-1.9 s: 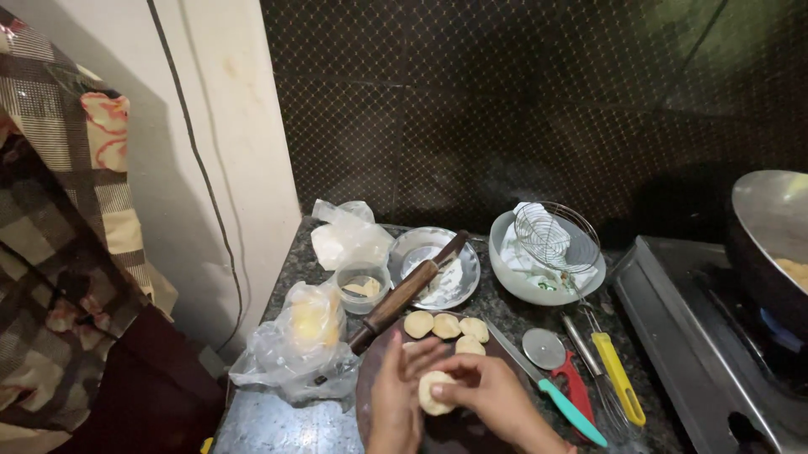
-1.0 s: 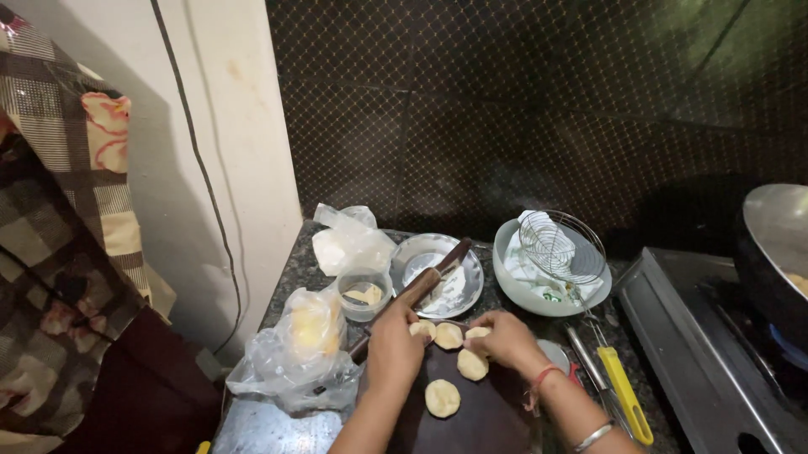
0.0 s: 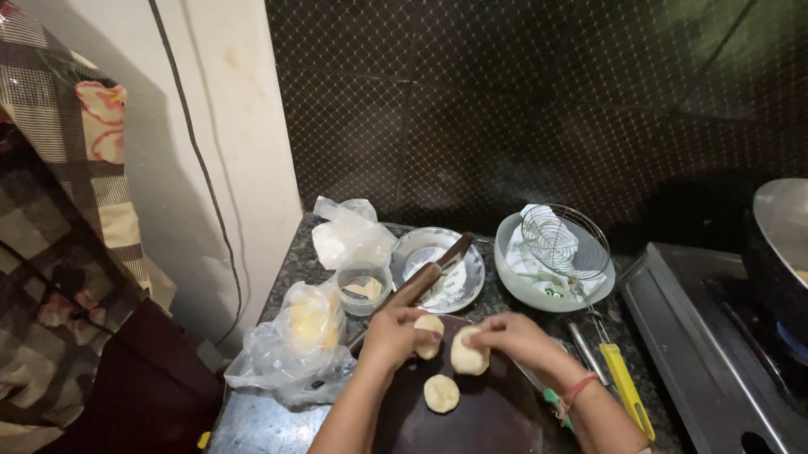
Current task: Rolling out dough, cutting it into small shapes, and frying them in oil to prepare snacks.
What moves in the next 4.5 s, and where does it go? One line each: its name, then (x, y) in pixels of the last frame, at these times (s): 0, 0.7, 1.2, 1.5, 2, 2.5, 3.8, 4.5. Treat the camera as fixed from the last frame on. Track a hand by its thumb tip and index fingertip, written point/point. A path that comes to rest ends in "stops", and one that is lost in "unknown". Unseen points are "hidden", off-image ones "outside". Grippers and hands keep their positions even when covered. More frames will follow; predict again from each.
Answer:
dark wooden rolling pin: (409, 293) (409, 293) (409, 293) (409, 293) (411, 287) (408, 279) (398, 273) (408, 274)
round piece of dough: (441, 393) (441, 393) (441, 393) (439, 392) (473, 309) (464, 279) (421, 269) (433, 279)
round piece of dough: (429, 328) (374, 275) hidden hidden hidden hidden hidden hidden
round piece of dough: (471, 339) (404, 275) hidden hidden hidden hidden hidden hidden
round piece of dough: (468, 361) (398, 290) hidden hidden hidden hidden hidden hidden
round piece of dough: (427, 349) (376, 291) hidden hidden hidden hidden hidden hidden
left hand: (434, 339)/(427, 321) (375, 278)/(367, 265) (344, 273)/(345, 266) (386, 287)/(384, 283) (386, 317)/(381, 300) (398, 330)/(377, 295) (419, 313)/(399, 296) (423, 321)/(408, 298)
right hand: (470, 338)/(475, 341) (413, 262)/(407, 264) (389, 275)/(390, 264) (439, 411)/(428, 370) (472, 303)/(465, 306) (466, 281)/(465, 272) (425, 277)/(428, 255) (442, 272)/(440, 260)

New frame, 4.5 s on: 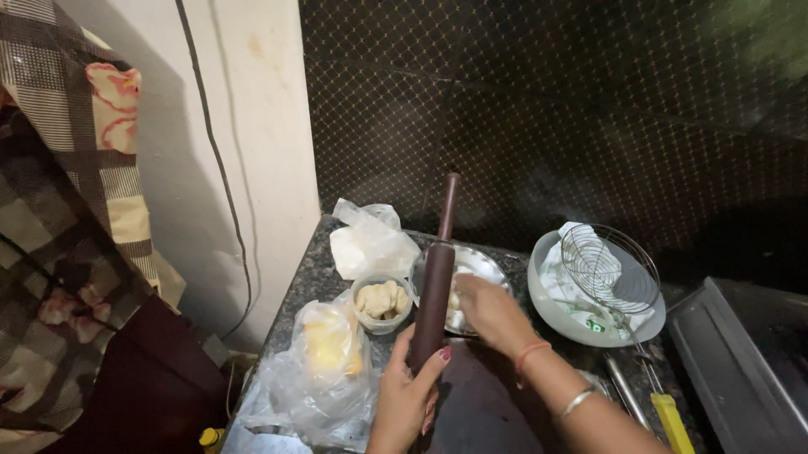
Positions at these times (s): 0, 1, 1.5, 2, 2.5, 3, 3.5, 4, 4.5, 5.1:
dark wooden rolling pin: (433, 303) (434, 309) (454, 331) (461, 344) (466, 352) (481, 369) (483, 433) (468, 426) (465, 397) (470, 389)
round piece of dough: (454, 300) (473, 379) (478, 399) (473, 414) (468, 416) (479, 433) outside (487, 439) (485, 412) (487, 419)
left hand: (446, 355)/(429, 324) (445, 360)/(428, 327) (456, 377)/(440, 343) (460, 387)/(445, 347) (462, 396)/(446, 356) (469, 409)/(455, 364) outside/(442, 398) (402, 368)/(388, 363) (393, 344)/(395, 323) (388, 342)/(398, 317)
right hand: (465, 294)/(463, 280) (477, 372)/(478, 352) (479, 436)/(465, 403) (476, 448)/(462, 416) (475, 451)/(462, 417) outside/(470, 430) (584, 433)/(594, 393) (538, 384)/(547, 381) (532, 370)/(538, 363) (525, 351)/(536, 350)

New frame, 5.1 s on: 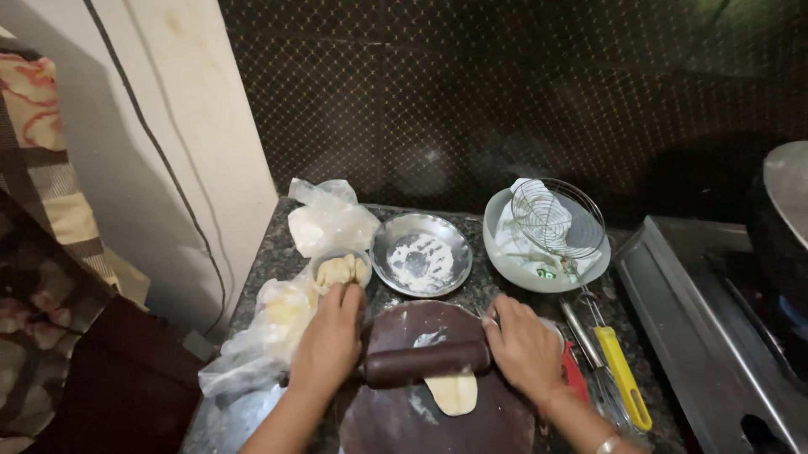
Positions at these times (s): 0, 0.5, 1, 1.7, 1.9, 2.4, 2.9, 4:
dark wooden rolling pin: (427, 362) (427, 365) (441, 427) (442, 398) (437, 359) (439, 374) (443, 413) (445, 379)
round piece of dough: (452, 390) (454, 401) (453, 391) (444, 372) (446, 386) (441, 358) (443, 368) (441, 382)
left hand: (349, 326)/(356, 300) (355, 328)/(360, 304) (386, 396)/(355, 434) (372, 359)/(354, 369) (378, 309)/(364, 319) (374, 332)/(359, 337) (390, 383)/(364, 402) (381, 332)/(365, 342)
right hand: (487, 319)/(498, 317) (484, 318)/(496, 315) (461, 375)/(465, 342) (505, 355)/(512, 346) (495, 310)/(502, 310) (498, 335)/(508, 339) (505, 373)/(509, 369) (505, 332)/(508, 330)

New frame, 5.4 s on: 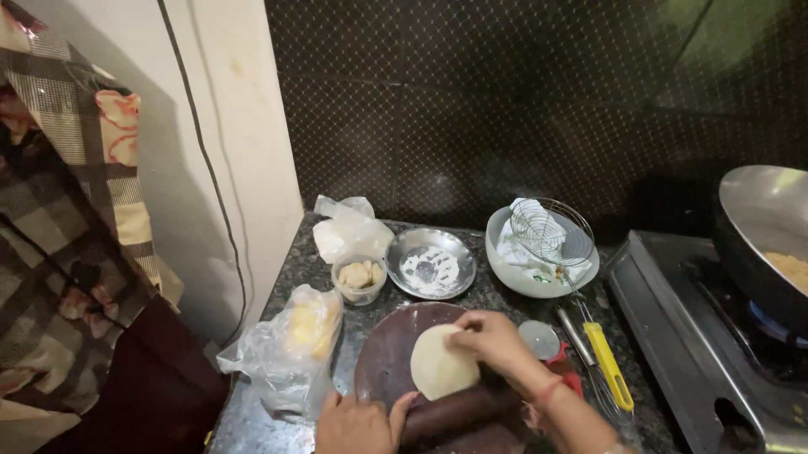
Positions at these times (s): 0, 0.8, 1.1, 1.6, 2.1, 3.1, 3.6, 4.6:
dark wooden rolling pin: (457, 412) (451, 330) (455, 361) (470, 412) (485, 433) (459, 366) (475, 435) (459, 392)
round piece of dough: (443, 362) (455, 335) (451, 349) (459, 360) (465, 359) (461, 350) (464, 368) (452, 367)
left hand: (412, 400)/(377, 418) (411, 285)/(392, 296) (411, 325)/(396, 325) (430, 383)/(399, 407) (435, 390)/(405, 418) (404, 325)/(393, 335) (421, 391)/(396, 423) (388, 349)/(369, 379)
right hand: (450, 347)/(453, 340) (497, 281)/(499, 280) (507, 320)/(509, 321) (500, 352)/(505, 341) (488, 351)/(499, 356) (509, 324)/(512, 325) (498, 352)/(500, 337) (510, 355)/(517, 350)

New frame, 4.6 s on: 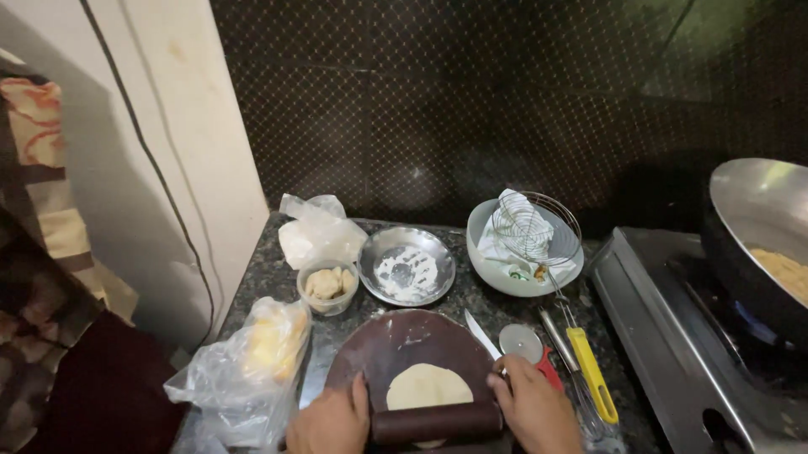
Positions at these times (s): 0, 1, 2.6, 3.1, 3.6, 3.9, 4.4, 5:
dark wooden rolling pin: (437, 422) (429, 449) hidden hidden hidden hidden hidden (431, 423)
round piece of dough: (429, 395) (423, 410) (399, 277) (402, 248) (395, 280) (400, 282) (399, 256) (404, 365)
left hand: (359, 377)/(339, 411) (356, 408)/(342, 410) unknown
right hand: (491, 380)/(498, 373) (500, 404)/(504, 401) (417, 264)/(416, 260) (408, 238)/(410, 233) (413, 266)/(414, 259) (416, 269)/(419, 264) (411, 242)/(411, 240) (445, 365)/(431, 359)

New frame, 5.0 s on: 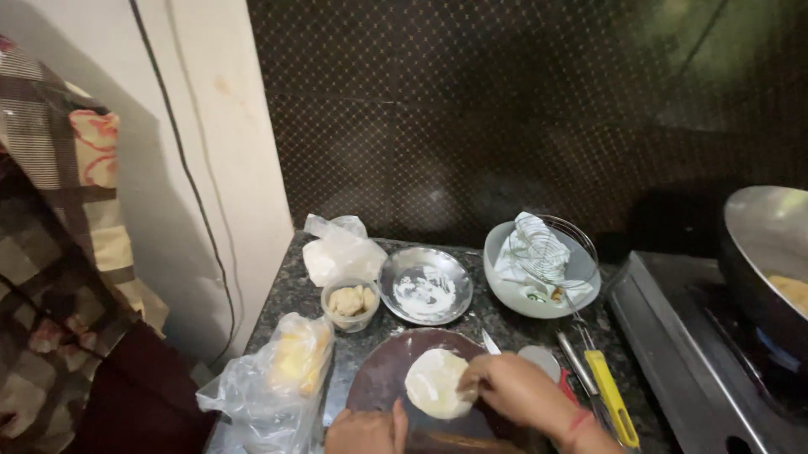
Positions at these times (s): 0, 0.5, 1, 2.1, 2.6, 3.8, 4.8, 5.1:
dark wooden rolling pin: (465, 443) (451, 382) (449, 367) (454, 374) (446, 360) (437, 387) (459, 436) (465, 449)
round piece of dough: (439, 383) (452, 393) (454, 390) (452, 394) (448, 402) (442, 391) (456, 413) (460, 412)
left hand: (397, 406)/(381, 432) (415, 389)/(382, 358) (428, 390)/(393, 340) (427, 401)/(389, 347) (419, 372)/(379, 338) (376, 371)/(362, 368) unknown
right hand: (480, 385)/(466, 378) (509, 389)/(514, 359) (510, 371)/(512, 346) (519, 382)/(521, 362) (507, 358)/(505, 352) (498, 341)/(504, 342) (482, 393)/(495, 378) (520, 401)/(531, 397)

